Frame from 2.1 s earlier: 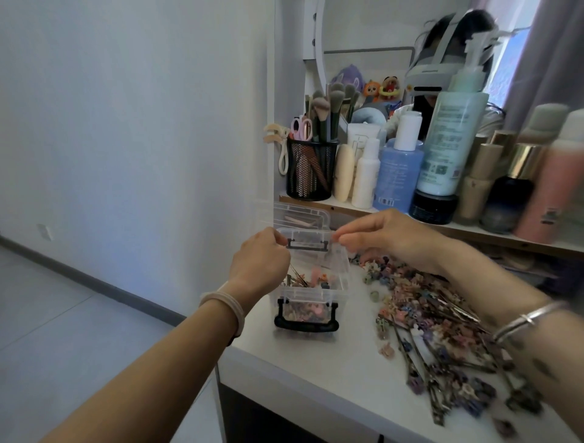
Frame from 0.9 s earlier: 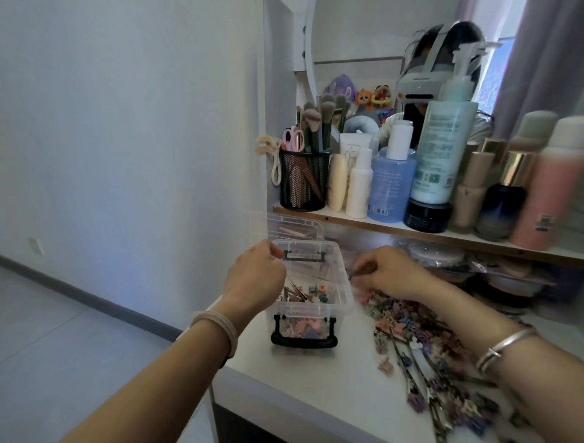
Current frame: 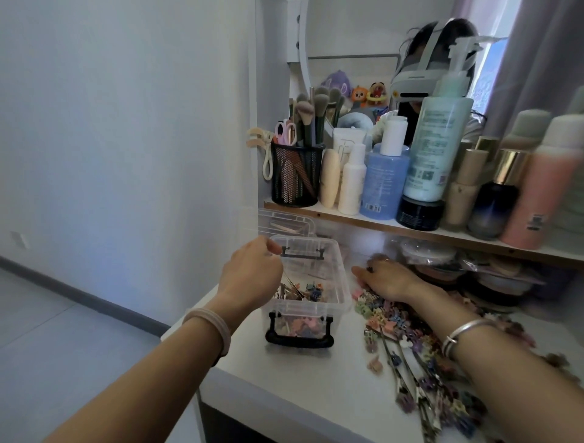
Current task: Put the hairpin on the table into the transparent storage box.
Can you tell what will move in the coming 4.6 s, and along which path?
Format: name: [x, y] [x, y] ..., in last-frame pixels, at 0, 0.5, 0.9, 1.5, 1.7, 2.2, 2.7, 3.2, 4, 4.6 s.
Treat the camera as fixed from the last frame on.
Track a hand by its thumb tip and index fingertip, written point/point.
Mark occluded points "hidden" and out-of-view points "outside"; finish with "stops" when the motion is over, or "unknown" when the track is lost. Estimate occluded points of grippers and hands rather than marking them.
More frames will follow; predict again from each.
small pink claw clip: [358, 293] [359, 292] [322, 256] hidden hidden hidden hidden hidden hidden hidden
small orange claw clip: hidden hidden [354, 296] [347, 260] [318, 267] hidden hidden hidden hidden hidden
small pink claw clip: hidden hidden hidden hidden hidden [343, 298] [343, 298] [343, 303] [313, 258] hidden
small green claw clip: hidden hidden hidden hidden [349, 319] [349, 319] [349, 319] [349, 319] [349, 319] [343, 293]
left hand: [268, 255]/[281, 245] [267, 258]/[280, 248] [265, 259]/[278, 249] [263, 258]/[277, 248] [264, 258]/[279, 248] [249, 256]/[263, 247] [252, 256]/[266, 247] stops
right hand: [352, 266]/[366, 270] [361, 279]/[360, 282] [326, 247]/[324, 256] [347, 263]/[339, 257] [324, 248]/[312, 238] [336, 272]/[338, 285] [312, 242]/[305, 230] [335, 298]/[341, 299] [310, 246]/[305, 234] [328, 305]/[322, 300]

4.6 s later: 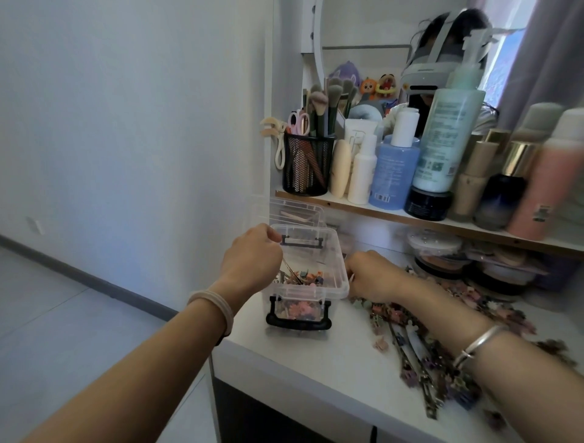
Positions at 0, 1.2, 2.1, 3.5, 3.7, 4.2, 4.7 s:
left hand: [269, 240]/[281, 232] [272, 244]/[285, 235] [277, 244]/[289, 236] stops
right hand: [336, 290]/[331, 285] [352, 280]/[343, 277] [355, 255]/[349, 250] [362, 259]/[355, 240] [360, 289]/[356, 278] [359, 262]/[351, 254] [368, 296]/[360, 284]

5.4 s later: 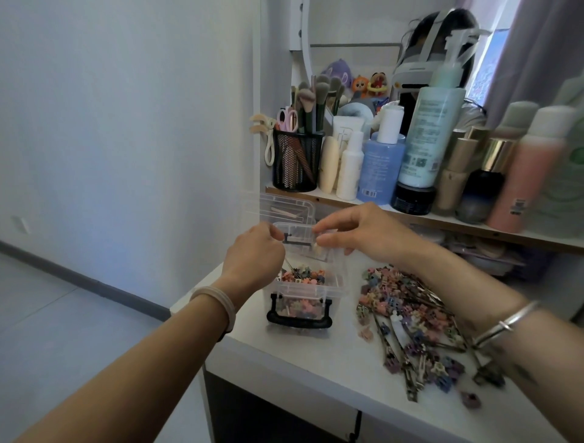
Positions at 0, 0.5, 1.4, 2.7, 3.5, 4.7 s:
small pink flower clip: hidden hidden hidden [364, 292] [352, 233] hidden
right hand: [312, 237]/[308, 231] [361, 270]/[343, 270] [323, 239]/[316, 226] [343, 234]/[335, 229] [342, 215]/[337, 212] [346, 236]/[339, 234]

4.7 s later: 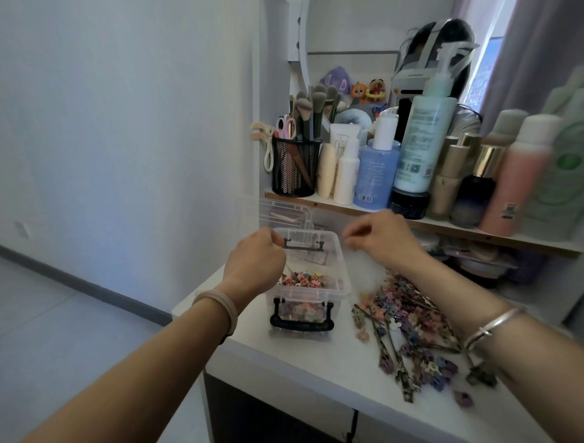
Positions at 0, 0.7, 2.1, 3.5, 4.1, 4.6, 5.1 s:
small peach claw clip: [362, 336] [362, 336] [362, 336] [362, 336] [362, 334] [363, 315] hidden
left hand: [271, 244]/[283, 236] [270, 244]/[284, 238] [266, 253]/[281, 246] [255, 251]/[269, 241] [260, 252]/[274, 242] [261, 252]/[275, 242] [275, 253]/[289, 246]
right hand: [343, 239]/[336, 237] [359, 287]/[348, 288] [359, 302]/[357, 297] [316, 232]/[324, 229] [354, 336]/[340, 317] [365, 316]/[350, 312] [340, 260]/[337, 255]

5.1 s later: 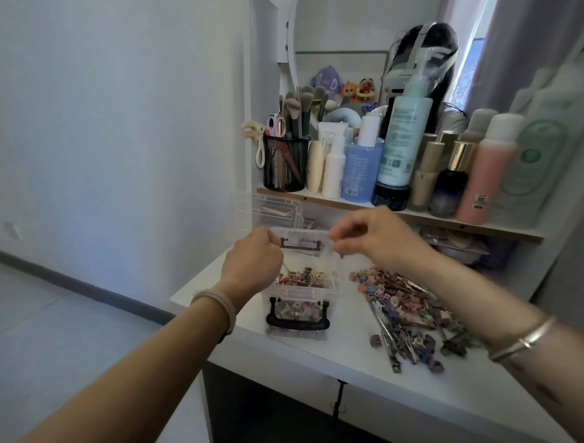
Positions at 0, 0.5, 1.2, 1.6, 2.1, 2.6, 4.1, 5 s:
right hand: [327, 247]/[324, 243] [372, 319]/[372, 313] [354, 261]/[353, 262] [364, 290]/[354, 295] [319, 239]/[313, 235] [359, 278]/[346, 286] [360, 282]/[352, 280] [313, 234]/[303, 234]

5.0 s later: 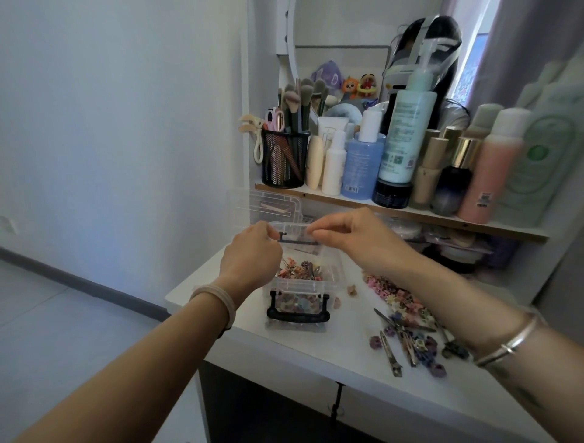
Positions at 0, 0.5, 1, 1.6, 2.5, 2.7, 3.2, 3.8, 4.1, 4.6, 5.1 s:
long metal hair clip: [391, 355] [391, 355] [391, 355] [391, 355] [391, 355] [391, 355] [391, 355] [391, 355] [386, 334] hidden hidden
left hand: [266, 236]/[279, 229] [258, 240]/[271, 232] [265, 242]/[278, 235] [274, 243]/[286, 235] [275, 244]/[287, 236] [276, 243]/[288, 236] [278, 243]/[290, 236] stops
right hand: [310, 232]/[301, 232] [330, 299]/[330, 295] [359, 272]/[363, 276] [357, 337]/[356, 322] [351, 244]/[344, 236] [322, 236]/[313, 227] [376, 275]/[363, 275] [372, 351]/[374, 318] [382, 341]/[368, 325] [381, 311]/[364, 312] [381, 303]/[359, 301]

